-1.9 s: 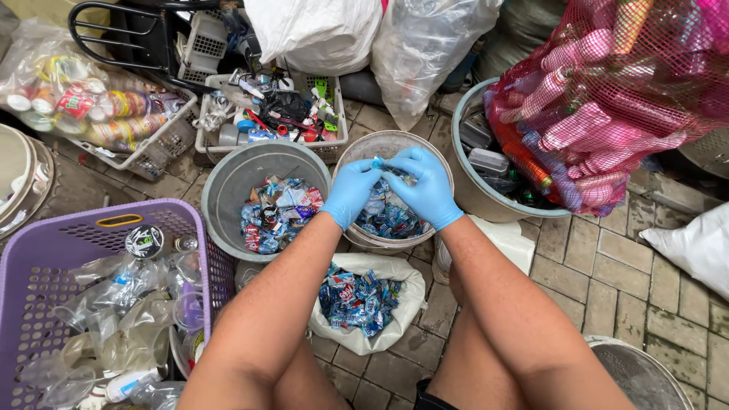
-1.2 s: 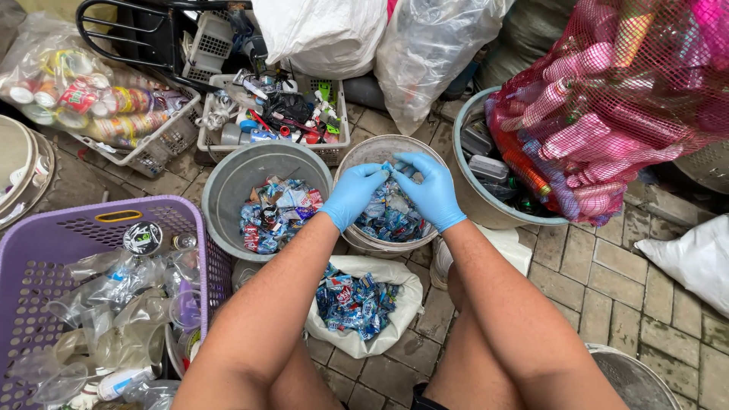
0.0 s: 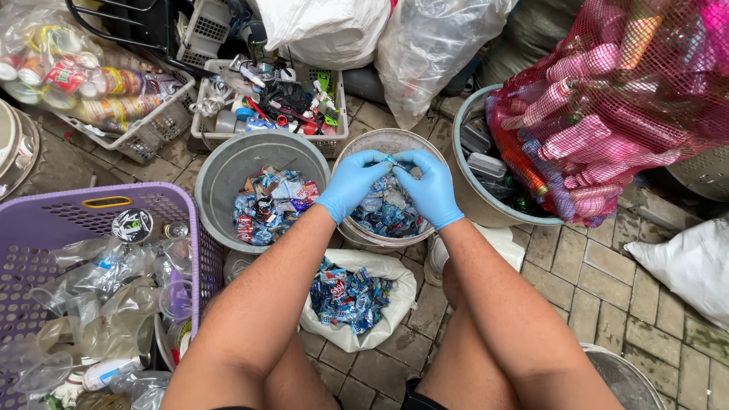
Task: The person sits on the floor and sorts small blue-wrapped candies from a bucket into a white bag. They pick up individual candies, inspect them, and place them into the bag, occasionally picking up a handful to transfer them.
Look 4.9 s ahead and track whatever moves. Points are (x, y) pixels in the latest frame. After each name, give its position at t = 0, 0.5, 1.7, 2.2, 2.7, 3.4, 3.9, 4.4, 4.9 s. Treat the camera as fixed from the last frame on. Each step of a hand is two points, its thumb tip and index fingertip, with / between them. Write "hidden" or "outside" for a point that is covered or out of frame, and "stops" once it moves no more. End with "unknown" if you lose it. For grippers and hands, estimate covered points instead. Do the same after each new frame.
blue and white plastic wrapper: hidden hidden hidden hidden hidden (395, 181) (413, 179) (408, 169) (394, 174)
left hand: (392, 163)/(394, 160) (390, 163)/(393, 158) (321, 182)/(326, 177) (323, 196)/(329, 184) (363, 207)/(370, 200) (400, 187)/(397, 171) (386, 192)/(388, 183) (409, 183)/(401, 179) (367, 173)/(367, 174)
right hand: (393, 167)/(393, 156) (396, 166)/(393, 160) (315, 289)/(321, 291) (343, 202)/(336, 205) (377, 196)/(373, 192) (394, 181)/(390, 180) (421, 178)/(420, 177) (413, 178)/(414, 176) (420, 181)/(421, 184)

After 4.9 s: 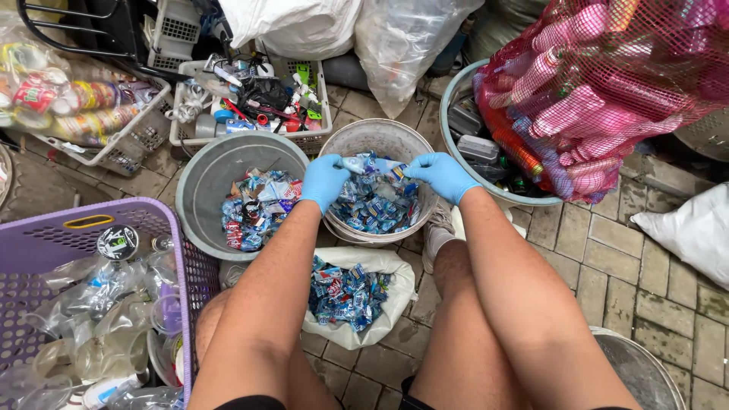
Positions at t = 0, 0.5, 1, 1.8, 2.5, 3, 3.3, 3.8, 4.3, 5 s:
blue and white plastic wrapper: (376, 167) (389, 176) (419, 172) (356, 134) (352, 137) (352, 137) (361, 142) (373, 139) (375, 144) (361, 145)
left hand: (348, 169)/(348, 170) (332, 183)/(335, 185) (357, 202)/(335, 183) (363, 137)/(363, 138) (343, 142)/(348, 147) (341, 150)/(348, 160) (352, 154)/(356, 169) (359, 164)/(357, 171) (359, 168)/(356, 171) (354, 164)/(355, 158)
right hand: (402, 172)/(405, 175) (419, 161)/(422, 165) (425, 149)/(420, 149) (368, 159)/(371, 151) (349, 168)/(354, 140) (358, 154)/(361, 134) (362, 144)/(363, 136) (373, 136)/(375, 136) (384, 141)/(398, 117) (368, 146)/(380, 114)

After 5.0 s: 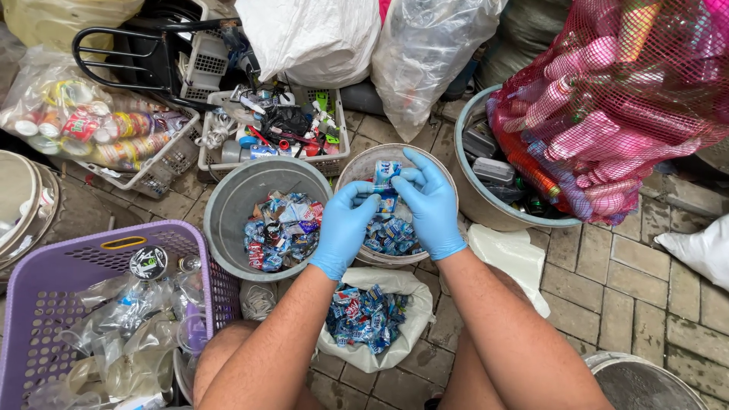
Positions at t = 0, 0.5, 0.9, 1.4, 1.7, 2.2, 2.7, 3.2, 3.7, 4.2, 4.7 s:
blue and white plastic wrapper: (386, 178) (385, 176) (382, 179) (382, 194) (380, 196) (382, 186) (378, 191) (343, 272) hidden hidden hidden
left hand: (379, 196)/(380, 190) (380, 188)/(379, 185) (375, 188)/(375, 185) (373, 193)/(380, 182) (361, 187)/(371, 178) (378, 193)/(379, 180) (367, 195)/(385, 189) (357, 233)/(349, 232) (349, 252)/(345, 245) (343, 242)/(336, 234) (337, 249)/(327, 242)
right hand: (393, 179)/(404, 149) (376, 189)/(383, 182) (382, 188)/(386, 183) (387, 183)/(382, 174) (394, 172)/(377, 170) (384, 188)/(385, 181) (385, 188)/(383, 184) (344, 274)/(357, 278) (339, 319)/(338, 325) (320, 308)/(325, 302) (359, 250)/(359, 253)

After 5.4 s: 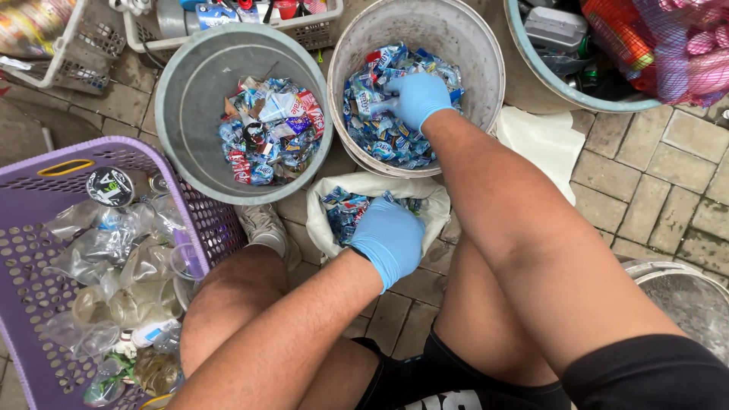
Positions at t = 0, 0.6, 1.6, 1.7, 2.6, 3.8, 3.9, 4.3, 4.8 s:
blue and clear plastic wrapper: hidden hidden (390, 67) (401, 71) (450, 37) (438, 42) (434, 43) (399, 58) (388, 49)
left hand: (409, 242)/(407, 241) (427, 247)/(412, 246) (397, 97)/(377, 39) (422, 105)/(393, 40) (386, 94)/(410, 66) (399, 73)/(389, 87) (405, 68)/(393, 84) (402, 51)/(400, 55) (393, 51)/(396, 54)
right hand: (389, 102)/(385, 90) (411, 112)/(410, 114) (399, 57)/(397, 54) (412, 57)/(411, 52) outside (493, 4)/(498, 7) (477, 10)/(481, 9) (411, 59)/(410, 46) (402, 72)/(395, 60)

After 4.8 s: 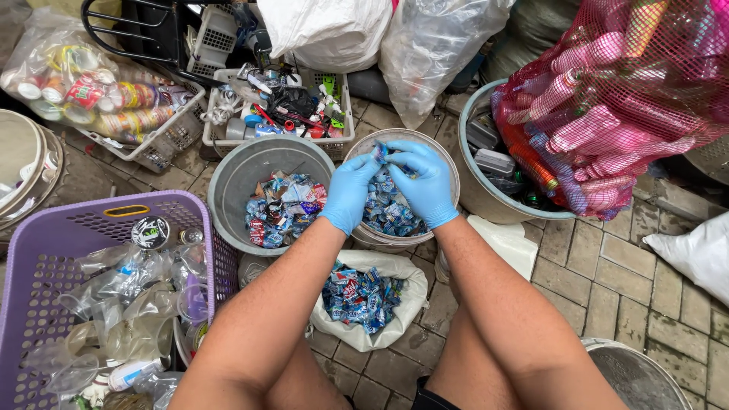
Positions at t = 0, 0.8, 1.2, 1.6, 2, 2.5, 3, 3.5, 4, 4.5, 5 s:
blue and clear plastic wrapper: (380, 153) (385, 147) (387, 148) (405, 155) (404, 159) (389, 172) (390, 172) (387, 172) (392, 163) stops
left hand: (384, 156)/(386, 159) (376, 147)/(383, 155) (382, 153)/(383, 151) (393, 166)/(394, 165) (396, 172)/(395, 166) (391, 158)/(387, 153) (388, 159)/(386, 153) (385, 156)/(385, 156) (388, 166)/(389, 159) (378, 157)/(388, 153) (380, 158)/(389, 146)
right hand: (388, 163)/(384, 155) (392, 163)/(385, 157) (402, 143)/(412, 130) (405, 148)/(417, 128) (414, 145)/(421, 128) (391, 167)/(391, 143) (393, 159)/(394, 156) (389, 160)/(391, 160) (388, 160)/(389, 156) (414, 140)/(388, 159) (393, 164)/(393, 154)

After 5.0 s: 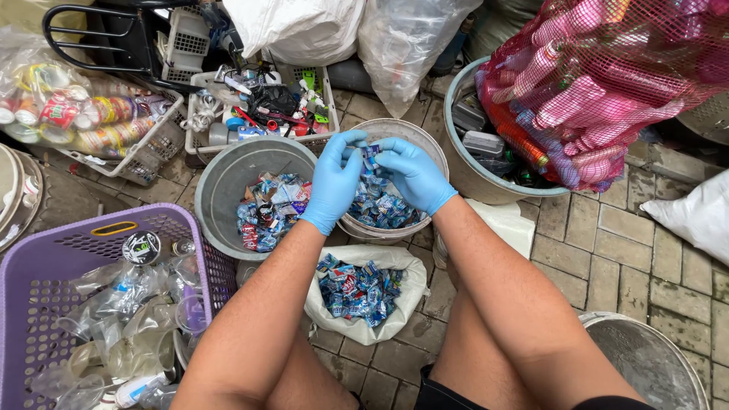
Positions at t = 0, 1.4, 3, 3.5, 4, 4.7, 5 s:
blue and clear plastic wrapper: (368, 155) (376, 151) (337, 223) hidden hidden hidden hidden
left hand: (359, 151)/(367, 138) (366, 158)/(365, 147) (334, 142)/(345, 145) unknown
right hand: (374, 156)/(373, 146) (380, 144)/(386, 147) (342, 219)/(342, 217) (337, 292)/(341, 285) (316, 269)/(331, 273) (396, 208)/(397, 206) (388, 228)/(393, 225)

